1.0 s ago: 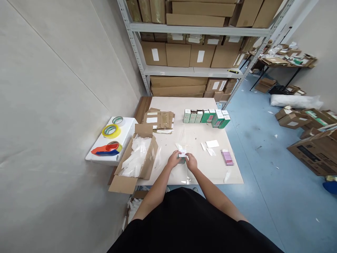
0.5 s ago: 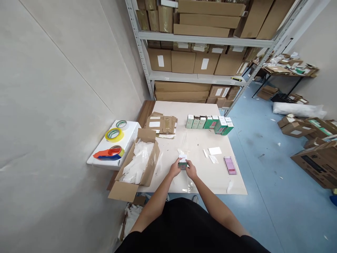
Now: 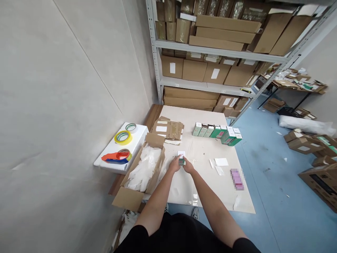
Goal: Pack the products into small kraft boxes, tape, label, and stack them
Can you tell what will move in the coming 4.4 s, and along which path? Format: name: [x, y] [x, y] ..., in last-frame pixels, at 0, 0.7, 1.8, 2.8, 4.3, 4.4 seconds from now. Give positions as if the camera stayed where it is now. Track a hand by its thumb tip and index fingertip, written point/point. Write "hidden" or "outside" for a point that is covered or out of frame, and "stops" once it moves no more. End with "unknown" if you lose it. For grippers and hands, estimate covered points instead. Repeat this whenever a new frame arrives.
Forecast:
orange and blue tape dispenser: [117, 157] [117, 157] [143, 155] [226, 184] [228, 188] [228, 188]
left hand: [180, 167]/[181, 155] [152, 162]/[153, 156] [114, 169]/[114, 164] [210, 164]/[208, 161] [162, 137]/[162, 134] [161, 135]/[161, 133]

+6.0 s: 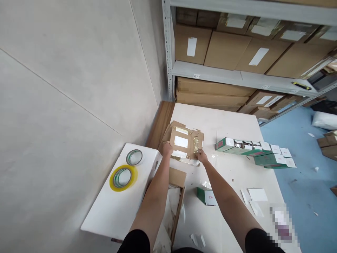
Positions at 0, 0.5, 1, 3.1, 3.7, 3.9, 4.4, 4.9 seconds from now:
small kraft box with white label: [185, 143] [206, 137] [245, 162] [252, 252] [250, 252] [248, 250] [248, 249] [244, 241]
left hand: [172, 145]/[171, 144] [183, 141]/[183, 137] [213, 165]/[211, 154] outside/[233, 247] outside/[227, 242] [232, 252]/[222, 233] [235, 246]/[236, 226] [239, 247]/[229, 225]
right hand: [198, 153]/[199, 149] [226, 151]/[227, 146] [277, 186]/[276, 176] unknown

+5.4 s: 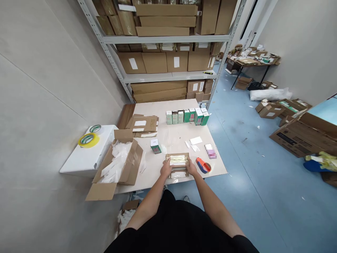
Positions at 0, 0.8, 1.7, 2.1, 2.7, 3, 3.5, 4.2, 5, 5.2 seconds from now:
orange and blue tape dispenser: [203, 166] [202, 163] [186, 156] [181, 159] [182, 159] [182, 159] [180, 160] [176, 159] [173, 157] [173, 157]
left hand: [173, 165]/[170, 158] [171, 163]/[167, 158] [172, 164]/[169, 158] [171, 163]/[167, 156] [172, 164]/[176, 154] [171, 160]/[175, 156] [171, 151]/[171, 151] [160, 159]/[160, 160] [165, 161]/[164, 163] [165, 163]/[160, 160]
right hand: [186, 165]/[188, 158] [200, 169]/[201, 168] [184, 159]/[184, 157] [180, 163]/[180, 161] [180, 164]/[180, 162] [180, 164]/[179, 161] [180, 165]/[179, 163] [177, 158]/[178, 155] [174, 156]/[175, 155] [174, 156]/[176, 155]

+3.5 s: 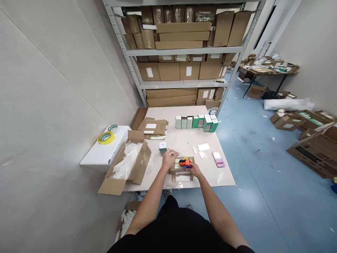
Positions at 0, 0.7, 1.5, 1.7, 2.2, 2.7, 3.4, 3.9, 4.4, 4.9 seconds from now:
orange and blue tape dispenser: [186, 164] [183, 163] [180, 161] [180, 161] [181, 161] [187, 161] [204, 161] stops
left hand: [178, 154]/[178, 154] [167, 161]/[167, 162] [172, 164]/[170, 166] [171, 166]/[166, 163] [176, 173]/[175, 157] [175, 172]/[174, 159] [175, 172]/[175, 159] [179, 172]/[182, 157] [188, 171]/[190, 156] [187, 172]/[191, 157]
right hand: [186, 169]/[185, 167] [184, 162]/[185, 159] [181, 160]/[182, 159] [181, 160]/[182, 159] [182, 160]/[184, 159] [188, 160]/[190, 159] [204, 162]/[207, 160] stops

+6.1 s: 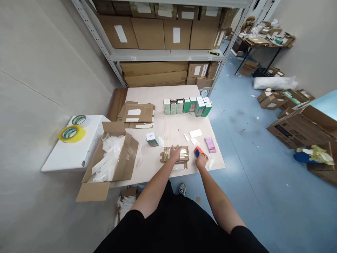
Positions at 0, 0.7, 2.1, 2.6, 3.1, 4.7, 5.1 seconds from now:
small kraft box with white label: [175, 157] [174, 158] [175, 154] [176, 156] [176, 149] [178, 156] [171, 160]
left hand: [180, 163]/[182, 146] [169, 153]/[163, 149] [161, 148]/[163, 147] [170, 161]/[165, 153] [167, 160]/[157, 149] [172, 167]/[171, 164] [165, 172]/[166, 169]
right hand: [198, 158]/[199, 153] [184, 152]/[186, 152] [188, 148]/[187, 153] [185, 160]/[189, 153] unknown

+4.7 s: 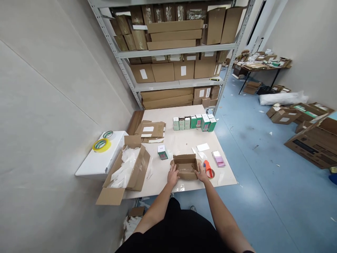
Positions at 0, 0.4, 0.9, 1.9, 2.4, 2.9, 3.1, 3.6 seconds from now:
small kraft box with white label: [186, 167] [180, 170] [162, 180] [154, 190] [160, 184] [171, 175] [181, 172] [189, 166]
handful of white packing strips: hidden hidden hidden [123, 182] [127, 177] [167, 174] [182, 172] [182, 172]
left hand: [181, 179]/[180, 175] [174, 182]/[175, 179] [158, 195]/[158, 192] [149, 204]/[150, 199] [152, 198]/[154, 193] [167, 189]/[168, 184] [176, 185]/[177, 181] [183, 176]/[183, 173]
right hand: [194, 170]/[200, 163] [193, 170]/[199, 161] [167, 169]/[169, 158] [133, 181]/[131, 180] [138, 173]/[135, 173] [172, 171]/[170, 163] [185, 166]/[183, 160] [193, 160]/[192, 154]

